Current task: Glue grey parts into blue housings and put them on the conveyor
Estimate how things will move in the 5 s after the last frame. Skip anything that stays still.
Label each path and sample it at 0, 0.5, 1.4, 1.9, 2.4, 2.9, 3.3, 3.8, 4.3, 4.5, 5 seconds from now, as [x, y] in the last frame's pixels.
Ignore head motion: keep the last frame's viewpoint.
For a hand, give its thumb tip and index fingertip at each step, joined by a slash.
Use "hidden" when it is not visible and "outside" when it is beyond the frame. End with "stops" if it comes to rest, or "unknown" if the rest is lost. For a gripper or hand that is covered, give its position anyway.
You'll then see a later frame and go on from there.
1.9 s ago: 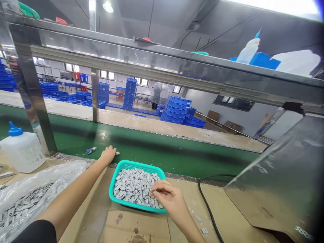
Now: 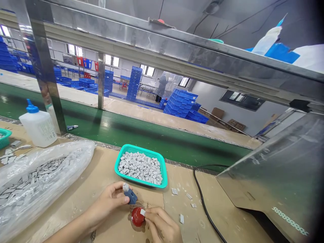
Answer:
blue housing with grey tip: [130, 194] [134, 206] [127, 173] [121, 140] [124, 145] [106, 136] stops
small grey part: [143, 212] [141, 206] hidden hidden hidden hidden hidden hidden hidden hidden hidden
left hand: [131, 196]/[133, 190] [136, 214]/[133, 205] [120, 172]/[124, 167] [116, 142]/[115, 137] [110, 150]/[108, 141] stops
right hand: [151, 217]/[141, 217] [147, 212]/[142, 211] [151, 173]/[144, 172] [157, 168]/[149, 165] [182, 195]/[172, 191] [190, 225]/[180, 222] [192, 220]/[187, 212] [183, 193]/[185, 195] [184, 197]/[181, 199] [190, 202]/[186, 198] [185, 199]/[177, 186]

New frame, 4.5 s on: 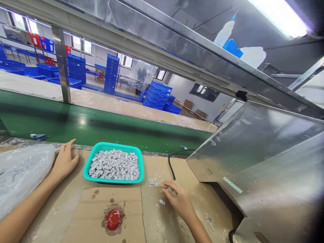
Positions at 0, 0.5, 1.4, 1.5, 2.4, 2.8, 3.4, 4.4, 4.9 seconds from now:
small grey part: [169, 190] hidden hidden hidden [168, 190] [168, 189] hidden [164, 186] [156, 183]
right hand: [164, 187]/[160, 184] [160, 185]/[153, 175] [158, 184]/[153, 171] [160, 183]/[156, 170] [170, 191]/[165, 178] [170, 189]/[168, 180] [163, 185]/[166, 184] [161, 184]/[160, 178] [160, 184]/[155, 171]

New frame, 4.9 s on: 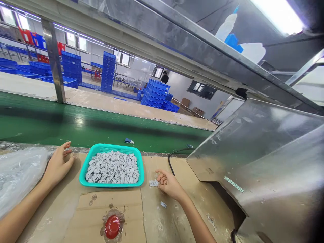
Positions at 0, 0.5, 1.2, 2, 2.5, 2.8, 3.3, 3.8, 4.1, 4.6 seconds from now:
blue housing with grey tip: [129, 140] [127, 137] [48, 214] outside outside [60, 217] [71, 210] [76, 208] [87, 218] [48, 201]
small grey part: hidden hidden hidden outside outside [122, 215] [114, 221] [113, 218] [116, 216] outside
left hand: [74, 154]/[70, 141] [127, 136]/[127, 134] [75, 192]/[78, 185] unknown
right hand: [161, 185]/[155, 172] [142, 166]/[137, 166] [127, 166]/[123, 167] outside unknown

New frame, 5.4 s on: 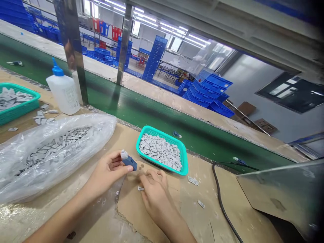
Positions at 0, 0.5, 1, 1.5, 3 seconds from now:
blue housing with grey tip: [129, 161] [133, 169] [133, 176] [132, 175] [136, 176]
small grey part: [141, 189] [150, 179] [151, 177] [147, 176] [144, 177]
left hand: [133, 165]/[131, 161] [138, 174]/[137, 163] [137, 178]/[137, 170] [138, 182]/[138, 168] [144, 180]/[146, 172]
right hand: [148, 190]/[138, 183] [154, 182]/[146, 162] [157, 182]/[151, 162] [153, 180]/[151, 160] [153, 180]/[149, 184]

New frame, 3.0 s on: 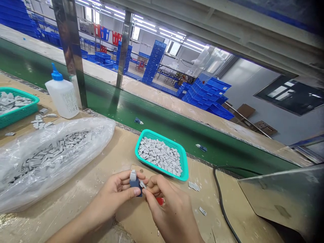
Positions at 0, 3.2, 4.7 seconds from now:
blue housing with grey tip: [135, 183] [128, 115] [128, 115]
blue housing with grey tip: [139, 122] hidden [153, 185]
right hand: [152, 188]/[148, 191] [170, 160]/[162, 154] [178, 206]/[171, 205]

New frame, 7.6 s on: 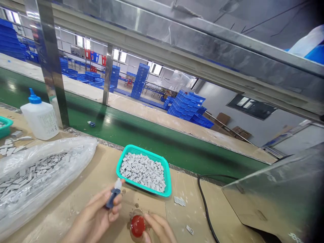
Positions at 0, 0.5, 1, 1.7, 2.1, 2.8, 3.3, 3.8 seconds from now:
blue housing with grey tip: [113, 194] [127, 137] [127, 137] [98, 125] [88, 120] [86, 103] [81, 103] [79, 103]
blue housing with grey tip: [91, 124] [91, 124] [102, 138] [114, 155] stops
small grey part: hidden [128, 141] [128, 141] [128, 141] [109, 130] [107, 118] [104, 120] [102, 120]
left hand: [113, 189]/[122, 179] [119, 126]/[115, 120] unknown

